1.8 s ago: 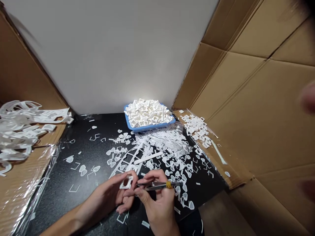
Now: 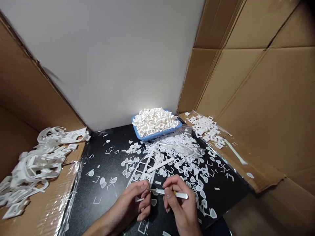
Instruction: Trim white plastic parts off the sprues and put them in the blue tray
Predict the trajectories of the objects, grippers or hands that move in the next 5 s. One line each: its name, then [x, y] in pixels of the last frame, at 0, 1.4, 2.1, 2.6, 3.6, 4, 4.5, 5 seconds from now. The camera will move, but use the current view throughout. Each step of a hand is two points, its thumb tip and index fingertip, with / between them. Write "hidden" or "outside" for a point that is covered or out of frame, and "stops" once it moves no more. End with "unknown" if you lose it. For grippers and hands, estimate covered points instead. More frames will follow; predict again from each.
small white square plastic part: [140, 199] [138, 194] [143, 187] [149, 188] [150, 192] stops
metal tweezers with yellow band: [168, 193] [169, 194] [172, 199] [175, 196] [176, 200] [176, 198] [176, 195] [171, 214]
left hand: [148, 183]/[144, 197] [145, 181]/[143, 194] [145, 196]/[151, 184] [154, 195]/[159, 185] [153, 196]/[159, 188] [154, 196]/[160, 189] [155, 198]/[161, 188] [155, 197]/[161, 192]
right hand: [165, 187]/[163, 191] [157, 188]/[157, 196] [163, 198]/[158, 192] [164, 196]/[159, 192] [165, 198]/[162, 198] [165, 195]/[162, 197] [165, 194]/[162, 195] [162, 202]/[156, 210]

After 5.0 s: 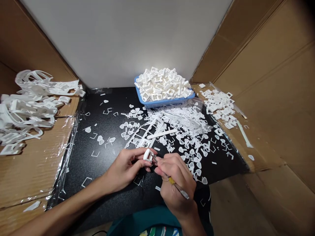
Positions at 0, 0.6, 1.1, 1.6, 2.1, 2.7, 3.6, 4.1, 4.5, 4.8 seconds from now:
metal tweezers with yellow band: [168, 177] [179, 166] [175, 165] [167, 175] [166, 178] [183, 169] [178, 166] [174, 169] [173, 166] [173, 166]
left hand: [153, 160]/[158, 156] [150, 159]/[158, 155] [151, 160]/[156, 154] [151, 160]/[156, 156] [156, 163]/[159, 152] [155, 157]/[157, 151] [154, 164]/[153, 157] [151, 160]/[151, 156] stops
right hand: [160, 165]/[153, 172] [166, 162]/[163, 163] [165, 161]/[162, 162] [159, 164]/[154, 172] [160, 164]/[153, 171] [172, 163]/[168, 164] [168, 162]/[164, 163] [164, 165]/[159, 166] [159, 162]/[157, 161] [158, 162]/[155, 159]

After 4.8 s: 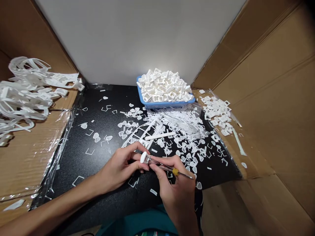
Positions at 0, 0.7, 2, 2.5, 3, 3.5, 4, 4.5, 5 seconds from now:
metal tweezers with yellow band: [170, 169] [172, 172] [173, 173] [172, 170] [173, 179] [178, 165] [176, 165] [171, 164] [197, 167]
left hand: [149, 163]/[148, 157] [151, 168]/[148, 160] [150, 163]/[144, 161] [148, 162]/[142, 163] [151, 166]/[141, 164] [152, 162]/[150, 152] [152, 164]/[152, 157] [148, 162]/[146, 162] [152, 164]/[146, 160]
right hand: [155, 164]/[153, 162] [156, 164]/[153, 166] [156, 165]/[157, 167] [155, 162]/[156, 169] [161, 160]/[160, 170] [159, 160]/[162, 161] [158, 159]/[160, 162] [155, 160]/[158, 165] [176, 156]/[181, 163]

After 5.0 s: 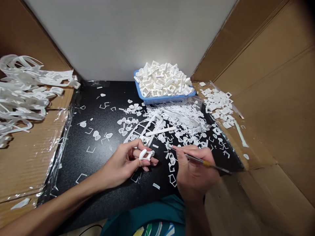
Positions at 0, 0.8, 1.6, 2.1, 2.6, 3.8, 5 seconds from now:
metal tweezers with yellow band: [199, 161] [187, 156] [176, 163] [178, 163] [178, 161] [176, 157] [176, 175]
left hand: [154, 159]/[148, 155] [155, 162]/[153, 151] [152, 162]/[144, 158] [151, 163]/[145, 158] [149, 162]/[143, 160] [149, 161]/[139, 164] [150, 159]/[146, 157]
right hand: [178, 150]/[183, 157] [173, 152]/[170, 159] [160, 159]/[159, 155] [161, 159]/[158, 161] [160, 158]/[157, 161] [160, 154]/[156, 161] [159, 161]/[156, 164]

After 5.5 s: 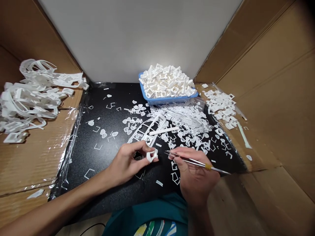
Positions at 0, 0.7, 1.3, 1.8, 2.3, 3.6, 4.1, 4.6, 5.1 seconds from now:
small white square plastic part: [152, 155] [151, 156] [151, 161] [151, 169] [153, 175] [150, 167] [150, 170] [150, 171] [146, 169]
metal tweezers with yellow band: [198, 163] [180, 162] [178, 158] [180, 157] [172, 155] [189, 155] [168, 160] [167, 157] [151, 160]
left hand: [157, 160]/[152, 157] [156, 158]/[152, 156] [149, 159]/[150, 160] [149, 165]/[151, 169] [151, 170]/[148, 178] [150, 162]/[148, 168] [151, 162]/[141, 173] [149, 162]/[144, 172] [151, 159]/[153, 162]
right hand: [174, 155]/[177, 157] [161, 158]/[161, 159] [161, 156]/[160, 161] [162, 157]/[163, 162] [165, 154]/[169, 161] [177, 154]/[173, 168] [156, 162]/[155, 166] [154, 162]/[155, 167] [147, 169]/[153, 171]

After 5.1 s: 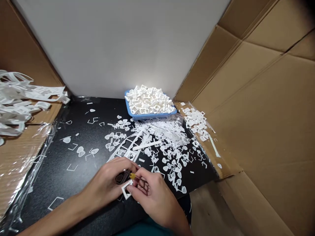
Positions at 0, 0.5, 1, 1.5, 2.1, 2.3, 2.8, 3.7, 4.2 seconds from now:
small white square plastic part: [127, 189] [142, 169] [139, 180] [139, 182] [138, 189] [137, 186] [138, 190] [137, 195] [138, 199]
metal tweezers with yellow band: [133, 178] [153, 160] [155, 163] [155, 169] [181, 175] [179, 176] [164, 173] [166, 177] [164, 174]
left hand: [133, 177]/[136, 180] [135, 173]/[141, 161] [142, 180]/[144, 175] [135, 179]/[140, 180] [130, 179]/[137, 188] [133, 179]/[138, 186] [133, 185]/[139, 188] [136, 189]/[138, 191] [136, 190]/[140, 196]
right hand: [128, 189]/[135, 191] [145, 164]/[148, 169] [144, 169]/[147, 168] [144, 174]/[147, 171] [179, 166]/[165, 188] [187, 165]/[164, 179] [159, 169]/[153, 181] [157, 179]/[150, 185] [158, 177]/[150, 185]

